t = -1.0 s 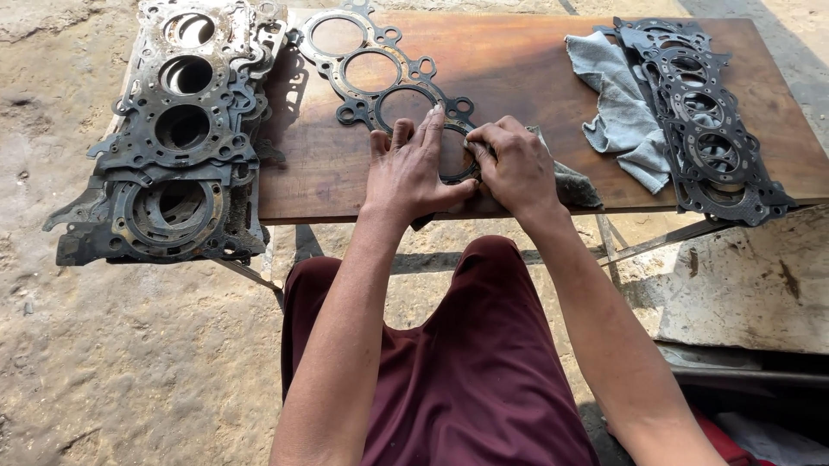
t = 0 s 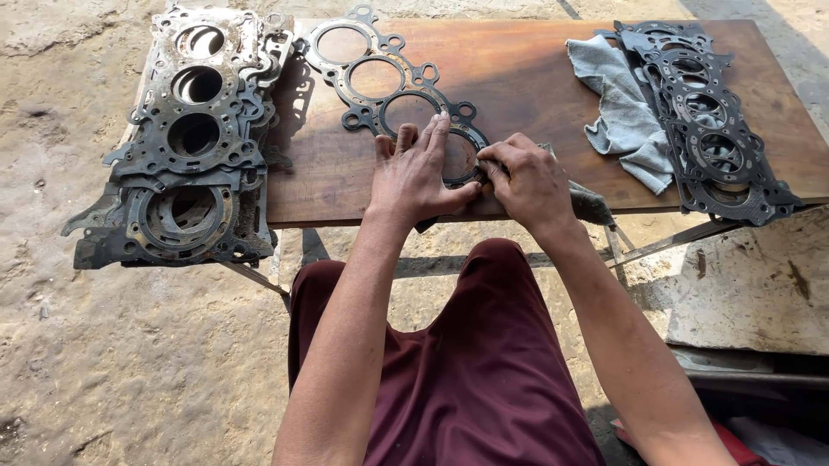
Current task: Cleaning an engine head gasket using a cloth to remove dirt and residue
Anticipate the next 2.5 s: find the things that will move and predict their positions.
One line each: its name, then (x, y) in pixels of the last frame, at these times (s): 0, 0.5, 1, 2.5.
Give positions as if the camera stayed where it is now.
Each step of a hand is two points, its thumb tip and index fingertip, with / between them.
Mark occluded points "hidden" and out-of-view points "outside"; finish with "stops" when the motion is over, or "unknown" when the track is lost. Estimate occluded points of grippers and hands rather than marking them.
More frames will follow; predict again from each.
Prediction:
dirty olive-grey rag: (576, 197) (560, 167) (576, 193) (553, 209)
left hand: (486, 189)/(445, 116) (486, 190)/(443, 116) (465, 162)/(444, 115) (453, 155)/(443, 116)
right hand: (482, 161)/(475, 157) (468, 131)/(458, 129) (480, 150)/(475, 147) (469, 171)/(469, 162)

